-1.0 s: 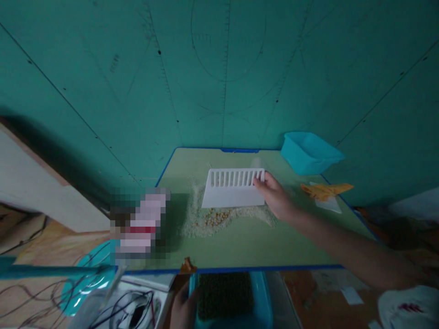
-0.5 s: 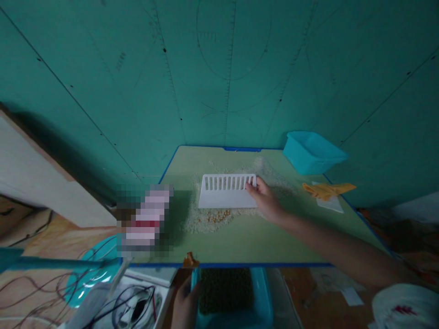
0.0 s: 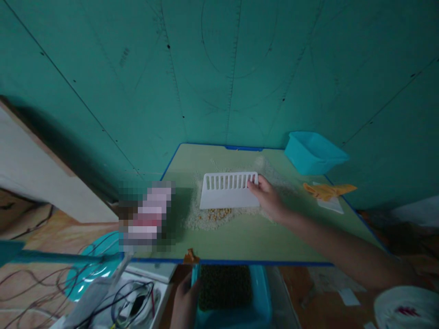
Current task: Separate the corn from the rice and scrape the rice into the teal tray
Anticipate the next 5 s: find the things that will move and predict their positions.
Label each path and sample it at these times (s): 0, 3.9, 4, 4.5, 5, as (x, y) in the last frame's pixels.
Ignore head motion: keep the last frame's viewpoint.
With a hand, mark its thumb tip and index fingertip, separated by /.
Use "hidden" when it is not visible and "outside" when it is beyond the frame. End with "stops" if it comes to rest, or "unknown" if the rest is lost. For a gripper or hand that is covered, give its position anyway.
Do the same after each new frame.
white slotted plastic scraper: (230, 190) (258, 201) (258, 200) (256, 211) (256, 214)
shallow teal tray with dark beans: (230, 294) (242, 288) stops
pile of rice and corn: (226, 213) (222, 198) (222, 197) (227, 194) (230, 192)
left hand: (200, 276)/(205, 274) (196, 301)/(191, 280) (202, 288)/(199, 273) (223, 297)/(220, 263) (218, 293)/(217, 260)
right hand: (246, 180)/(249, 184) (275, 196)/(277, 193) (274, 196)/(276, 192) (273, 202)/(273, 198) (273, 204)/(273, 201)

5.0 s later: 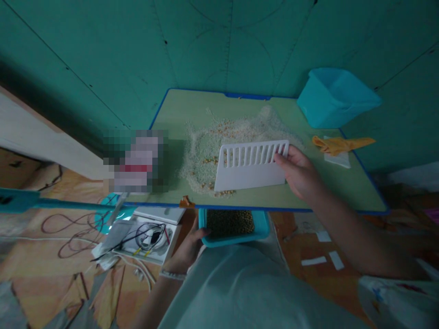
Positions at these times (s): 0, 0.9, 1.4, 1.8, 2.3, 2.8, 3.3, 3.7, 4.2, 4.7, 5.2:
white slotted plastic scraper: (252, 165) (256, 178) (257, 181) (263, 171) (261, 174) (272, 171) (240, 163) (237, 172) (237, 173) (238, 178) (243, 169)
shallow teal tray with dark beans: (233, 227) (235, 232) (234, 231) (232, 231) (224, 231) (225, 230) (220, 231) stops
left hand: (211, 231)/(211, 208) (207, 239)/(209, 215) (207, 238)/(209, 214) (204, 237)/(207, 216) (198, 236)/(197, 213) (200, 235)/(203, 216) (196, 237)/(195, 214) stops
right hand: (272, 153)/(272, 152) (277, 165)/(276, 162) (279, 169)/(278, 166) (285, 164)/(285, 162) (282, 168)/(284, 163) (291, 168)/(295, 164) (260, 155)/(264, 155) (256, 161)/(259, 159) (258, 164)/(259, 161) (259, 167)/(260, 164) (263, 162)/(267, 161)

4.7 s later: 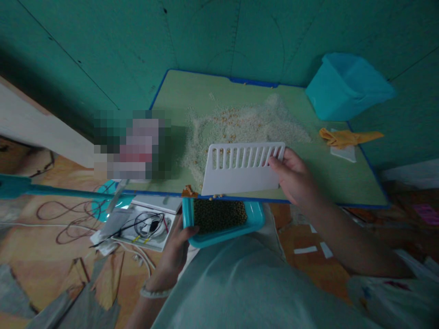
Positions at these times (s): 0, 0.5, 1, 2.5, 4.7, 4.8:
white slotted plastic scraper: (243, 168) (249, 160) (238, 163) (256, 167) (294, 154) (289, 151)
right hand: (266, 157)/(267, 155) (271, 152)/(274, 152) (261, 155)/(261, 152) (277, 157)/(279, 155) (312, 159)/(316, 157) (310, 155)/(313, 151)

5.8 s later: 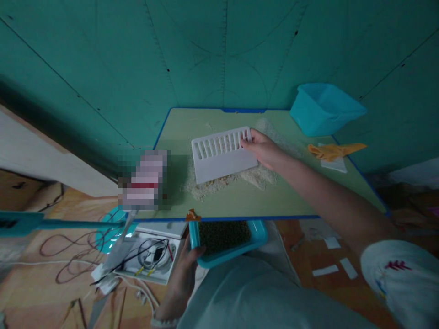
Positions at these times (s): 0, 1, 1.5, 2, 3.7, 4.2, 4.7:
white slotted plastic scraper: (224, 154) (246, 164) (247, 178) (274, 189) (257, 176) (260, 177) (259, 183)
shallow teal tray with dark beans: (228, 239) (229, 239) (230, 240) (240, 231) hidden hidden hidden
pile of rice and corn: (225, 180) (220, 164) (220, 156) (225, 162) (224, 156) stops
left hand: (205, 244)/(202, 221) (205, 245)/(204, 222) (203, 242)/(204, 219) (210, 236)/(205, 218) unknown
right hand: (236, 143)/(239, 140) (261, 158)/(265, 155) (267, 166)/(266, 167) (298, 177)/(293, 170) (280, 165)/(276, 170) (279, 168)/(277, 173) (277, 171)/(275, 175)

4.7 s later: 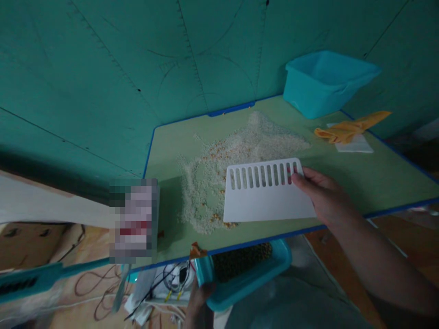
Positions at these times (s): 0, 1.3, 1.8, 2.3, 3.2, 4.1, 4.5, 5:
white slotted plastic scraper: (268, 192) (274, 197) (294, 209) (286, 210) (275, 207) (266, 203) (257, 206) (259, 203)
right hand: (287, 175)/(285, 178) (295, 180)/(294, 182) (318, 193)/(312, 192) (306, 191)/(303, 190) (296, 190)/(293, 187) (289, 188)/(287, 185) (280, 191)/(279, 191) (282, 189)/(283, 189)

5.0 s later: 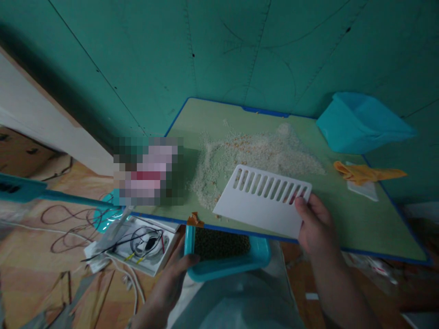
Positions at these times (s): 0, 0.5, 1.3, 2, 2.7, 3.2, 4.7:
white slotted plastic scraper: (264, 200) (259, 206) (285, 197) (280, 194) (275, 197) (272, 201) (269, 206)
right hand: (294, 195)/(290, 196) (289, 201)/(283, 203) (316, 190)/(313, 190) (309, 187)/(304, 189) (306, 191)/(302, 191) (303, 193)/(298, 194) (301, 196)/(291, 198)

